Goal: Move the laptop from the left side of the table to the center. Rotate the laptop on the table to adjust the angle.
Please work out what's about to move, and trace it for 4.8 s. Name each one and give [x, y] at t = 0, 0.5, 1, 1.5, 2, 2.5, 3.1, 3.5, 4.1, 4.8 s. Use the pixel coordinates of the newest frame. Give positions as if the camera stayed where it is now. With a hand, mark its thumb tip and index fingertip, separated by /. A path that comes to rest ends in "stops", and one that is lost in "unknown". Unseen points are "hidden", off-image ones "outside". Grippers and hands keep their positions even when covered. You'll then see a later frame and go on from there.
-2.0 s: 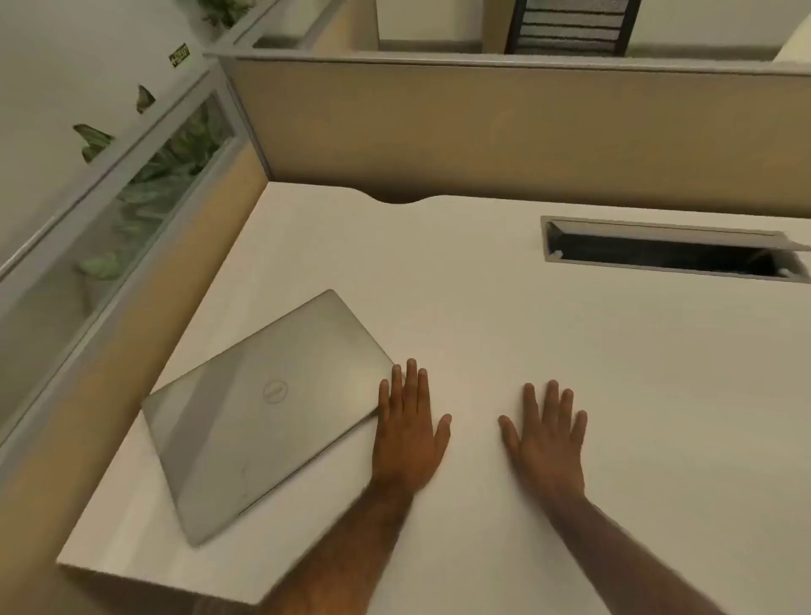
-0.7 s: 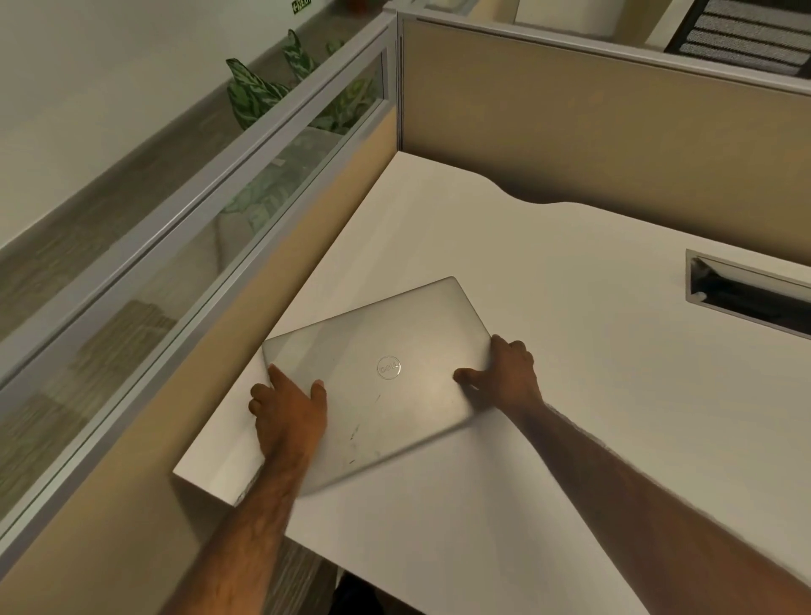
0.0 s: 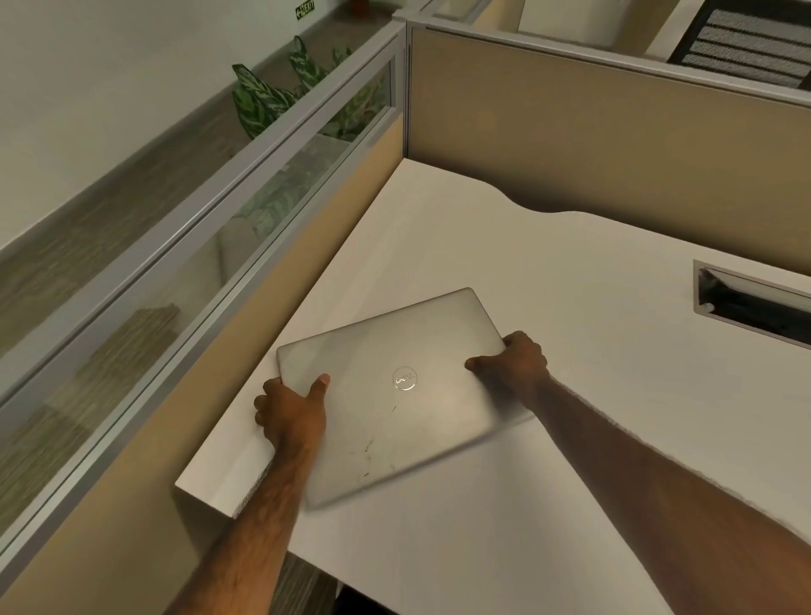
silver Dell laptop: [404, 380] [473, 386] [606, 413] [694, 449] [733, 468] [731, 469] [734, 472] [738, 472] [747, 467] [756, 468]
left hand: [327, 377]/[284, 390] [396, 368]/[350, 371] [520, 380]/[472, 375] [601, 412]/[546, 403] [635, 443]/[576, 436] [633, 458]/[579, 449] [628, 463]/[583, 451] [631, 485]/[587, 467] [648, 497]/[601, 479] [651, 425]/[622, 397]
right hand: [465, 362]/[498, 350] [537, 381]/[571, 372] [678, 420]/[712, 416] [768, 458]/[798, 453] [803, 466]/outside [794, 457]/outside [788, 451]/outside [785, 442]/[810, 435] [786, 423]/[806, 412] outside

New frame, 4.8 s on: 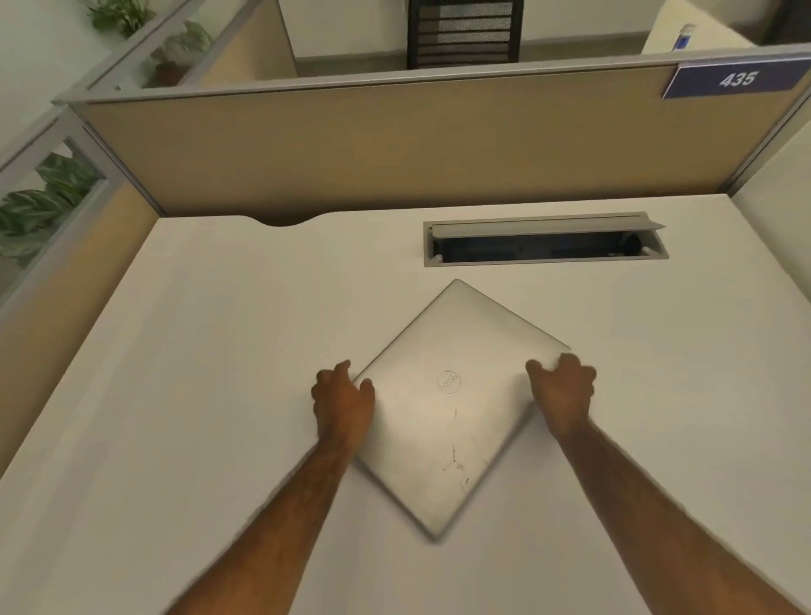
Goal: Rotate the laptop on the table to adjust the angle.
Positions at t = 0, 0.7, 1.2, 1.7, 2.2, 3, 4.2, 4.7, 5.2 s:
left hand: [365, 383]/[348, 367] [409, 345]/[403, 335] [405, 348]/[400, 338] [385, 357]/[373, 348] [380, 379]/[361, 374] [394, 425]/[372, 428] [408, 417]/[390, 427] [425, 415]/[412, 432] [394, 421]/[378, 417]
right hand: [531, 366]/[556, 369] [492, 412]/[508, 409] [490, 410]/[502, 404] [494, 386]/[508, 367] [492, 371]/[494, 357] [473, 344]/[470, 335] [465, 345]/[487, 340] [449, 329]/[477, 323] [496, 344]/[510, 333]

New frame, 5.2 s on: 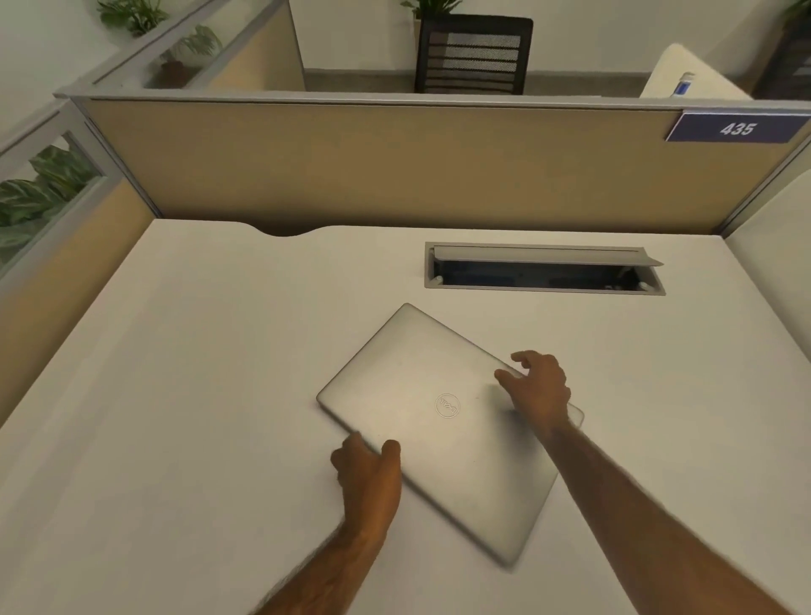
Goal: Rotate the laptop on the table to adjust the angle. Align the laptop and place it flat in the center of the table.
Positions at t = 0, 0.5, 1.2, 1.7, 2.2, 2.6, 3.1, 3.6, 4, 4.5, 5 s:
silver Dell laptop: [447, 406] [448, 406] [448, 406] [471, 403] [483, 395] [491, 398] [502, 397] stops
left hand: [389, 447]/[371, 442] [386, 359]/[367, 347] [372, 352]/[369, 342] [380, 372]/[371, 359] [388, 387]/[373, 374] [397, 395]/[382, 380] [408, 394]/[394, 378] [408, 397]/[392, 380] [409, 397]/[391, 381] [412, 401]/[389, 377] [411, 394]/[390, 381]
right hand: [496, 373]/[510, 361] [524, 470]/[554, 483] [520, 457]/[556, 460] [548, 424]/[587, 422] [549, 391]/[586, 380] [556, 391]/[591, 382] [571, 391]/[601, 382] [570, 393]/[599, 382] [566, 398]/[601, 384] [568, 399]/[609, 382] [568, 401]/[601, 402]

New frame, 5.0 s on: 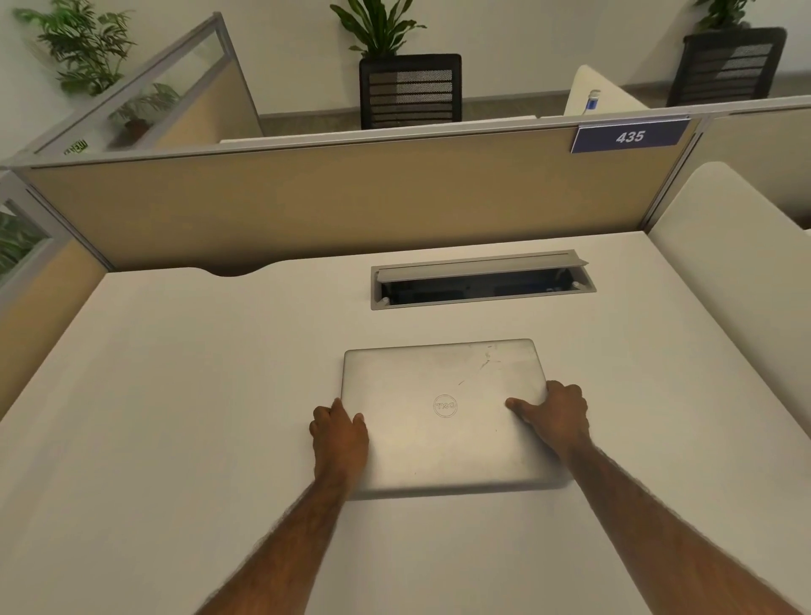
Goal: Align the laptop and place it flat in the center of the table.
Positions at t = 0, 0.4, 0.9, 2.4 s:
silver Dell laptop: [445, 407] [444, 407] [414, 411] [405, 409]
left hand: [356, 415]/[337, 405] [360, 413]/[341, 402] [328, 420]/[309, 409] [336, 408]/[302, 413]
right hand: [507, 402]/[541, 400] [506, 398]/[541, 393] [477, 403]/[510, 394] [470, 403]/[501, 392]

